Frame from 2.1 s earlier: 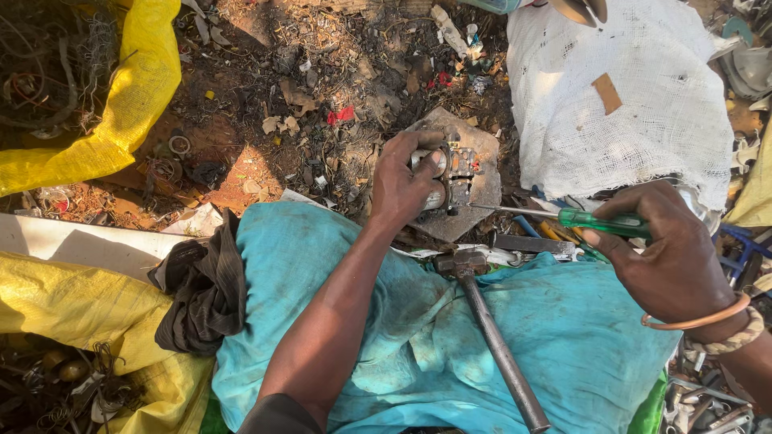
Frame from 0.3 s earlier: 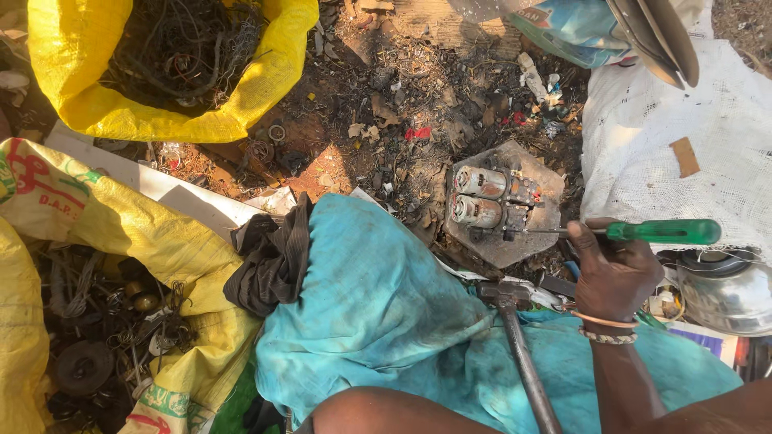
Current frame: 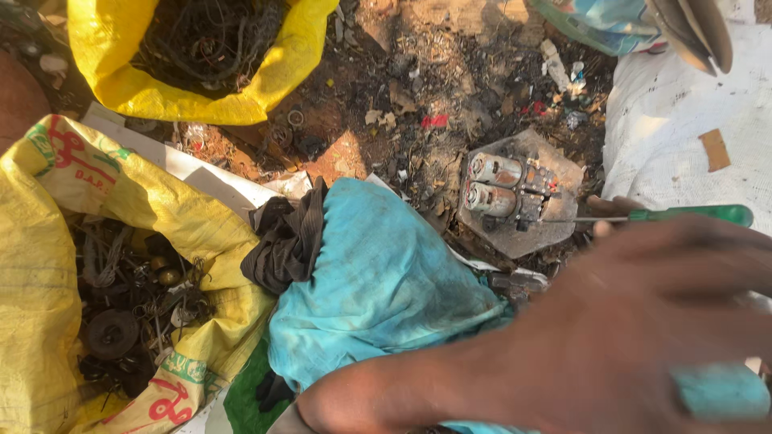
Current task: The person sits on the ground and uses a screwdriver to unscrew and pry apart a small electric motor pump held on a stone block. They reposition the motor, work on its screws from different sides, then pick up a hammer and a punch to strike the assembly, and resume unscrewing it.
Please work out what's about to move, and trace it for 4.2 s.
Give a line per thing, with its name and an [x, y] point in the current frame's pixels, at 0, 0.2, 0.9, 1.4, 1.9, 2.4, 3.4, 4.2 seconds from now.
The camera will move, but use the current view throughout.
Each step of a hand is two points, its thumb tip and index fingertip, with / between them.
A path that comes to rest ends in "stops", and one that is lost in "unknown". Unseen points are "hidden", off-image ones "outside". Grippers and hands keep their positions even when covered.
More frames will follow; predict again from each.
green-handled screwdriver: [637, 218] [632, 225] [649, 245] [670, 242] [625, 227] [672, 257] [622, 236] [613, 233]
twin-cylinder motor pump assembly: [507, 189] [516, 189] [502, 180] [493, 172] [502, 173] [507, 180] [513, 189] [512, 190]
right hand: [590, 220]/[611, 207] [588, 221]/[606, 206] [608, 227]/[632, 208] [633, 226]/[654, 218] [617, 223]/[614, 218] [690, 267]/[732, 251] [645, 246]/[705, 237] [643, 252]/[681, 234]

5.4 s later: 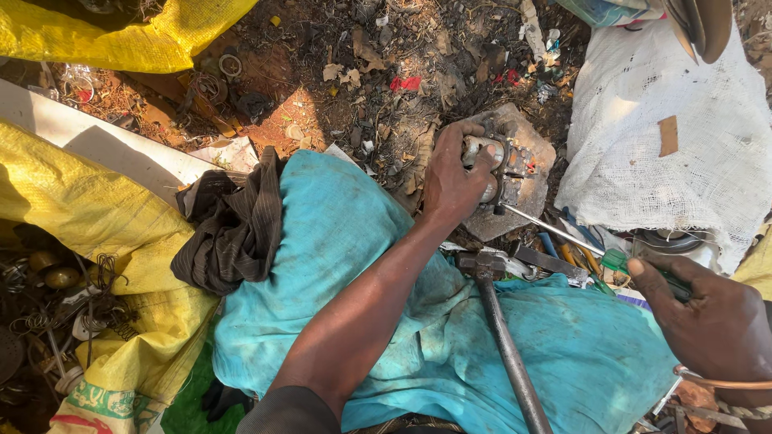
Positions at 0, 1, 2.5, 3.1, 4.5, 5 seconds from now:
green-handled screwdriver: [609, 257] [595, 264] [600, 241] [600, 257] [603, 240] [601, 224]
left hand: [490, 150]/[477, 130] [490, 169]/[474, 151] stops
right hand: [639, 276]/[649, 261] [612, 297]/[594, 254] [609, 284]/[615, 261] [619, 273]/[620, 254] [610, 259]/[623, 241] [619, 260]/[607, 218]

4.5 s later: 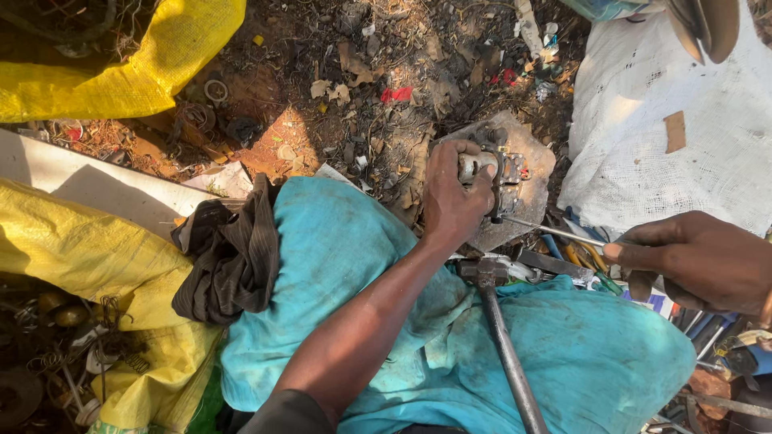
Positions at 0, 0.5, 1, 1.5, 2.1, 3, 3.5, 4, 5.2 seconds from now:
green-handled screwdriver: [606, 246] [603, 231] [609, 238] [607, 226] [599, 217] [657, 256] hidden hidden [614, 206]
twin-cylinder motor pump assembly: [490, 181] [490, 181] [489, 179] [487, 173] [483, 168] [484, 178] [490, 202] [490, 202] [497, 178]
left hand: [487, 172]/[473, 152] [485, 174]/[472, 154] [485, 173]/[480, 154] [491, 227]/[500, 205] [486, 216]/[495, 201] [494, 198]/[489, 186] [176, 207]/[62, 180] [473, 164]/[439, 109] [475, 222]/[505, 186]
right hand: [613, 267]/[627, 245] [622, 269]/[610, 223] [634, 278]/[625, 222] [637, 247]/[659, 226] [558, 210]/[588, 197] [595, 236]/[605, 230] unknown

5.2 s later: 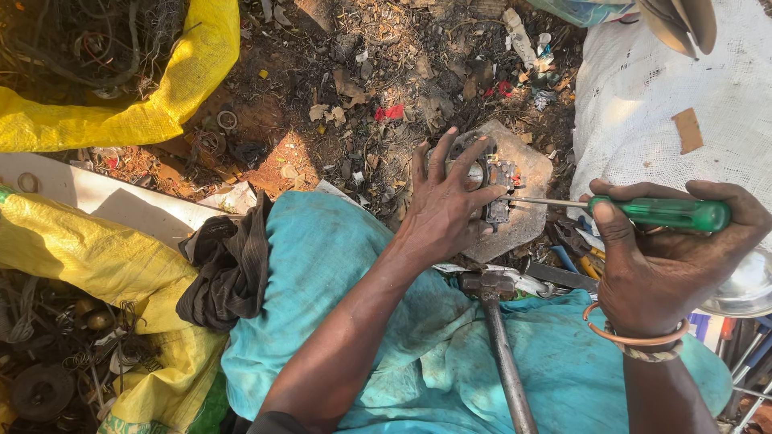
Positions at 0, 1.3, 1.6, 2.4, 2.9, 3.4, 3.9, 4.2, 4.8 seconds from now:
green-handled screwdriver: [607, 209] [632, 267] [617, 235] [622, 236] [618, 233] [612, 207] [625, 220] [617, 215] [624, 223]
left hand: [476, 234]/[503, 195] [477, 182]/[472, 181] [478, 173]/[476, 170] [478, 171]/[475, 169] [465, 159]/[474, 168] stops
right hand: [602, 209]/[691, 195] [662, 297]/[636, 255] [639, 245]/[640, 232] [628, 252]/[629, 218] [633, 252]/[641, 234] [629, 242]/[614, 199] [651, 243]/[635, 209] [642, 260]/[624, 206] [635, 237]/[643, 217]

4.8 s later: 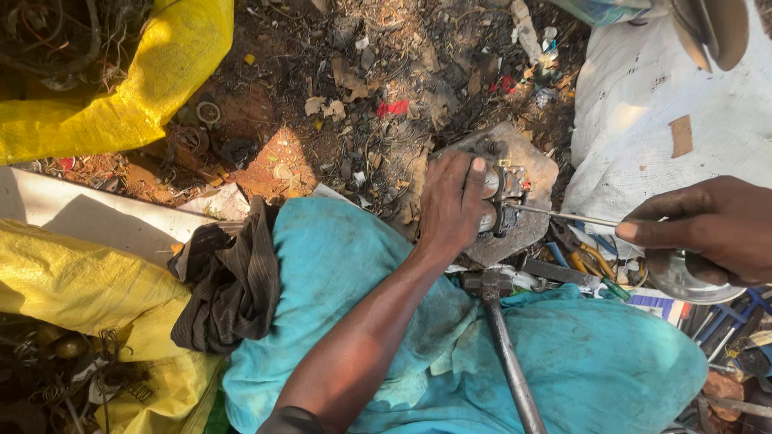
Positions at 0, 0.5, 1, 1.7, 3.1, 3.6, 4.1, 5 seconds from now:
green-handled screwdriver: [619, 224] [621, 214] [620, 207] [621, 208] [652, 248] hidden hidden [635, 221]
twin-cylinder motor pump assembly: [496, 198] [497, 196] [498, 189] [497, 192] [493, 190] [488, 214] [488, 214] [509, 196]
left hand: [478, 160]/[480, 171] [486, 170]/[485, 166] [493, 218]/[503, 196] [495, 217]/[504, 194] [493, 203]/[494, 190] [350, 244]/[355, 226] [445, 196]/[437, 159] [488, 222]/[534, 198]
right hand: [630, 240]/[635, 219] [640, 246]/[622, 195] [672, 218]/[685, 208] [669, 223]/[683, 214] [597, 239]/[632, 217] unknown

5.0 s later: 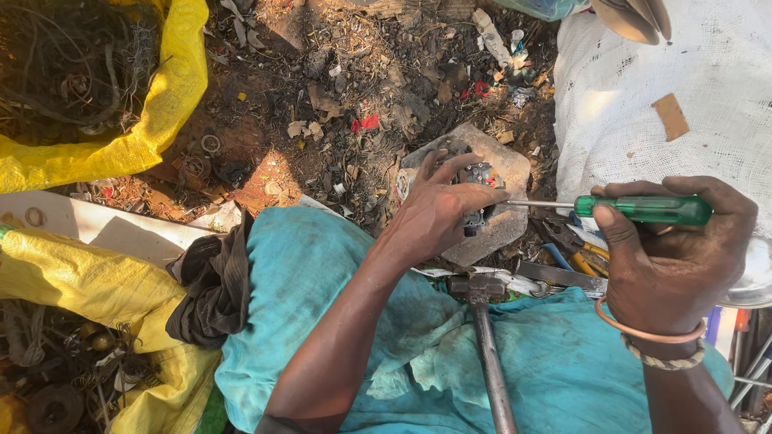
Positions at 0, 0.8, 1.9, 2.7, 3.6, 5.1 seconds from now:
green-handled screwdriver: [596, 206] [584, 209] [621, 247] [606, 233] [613, 216] [618, 216]
left hand: [467, 223]/[507, 195] [445, 206]/[485, 180] [451, 189]/[456, 178] [448, 181]/[457, 172] stops
right hand: [603, 208]/[673, 192] [593, 210]/[651, 190] [641, 266]/[630, 239] [609, 252]/[626, 239] [643, 252]/[617, 211] [665, 250]/[629, 207]

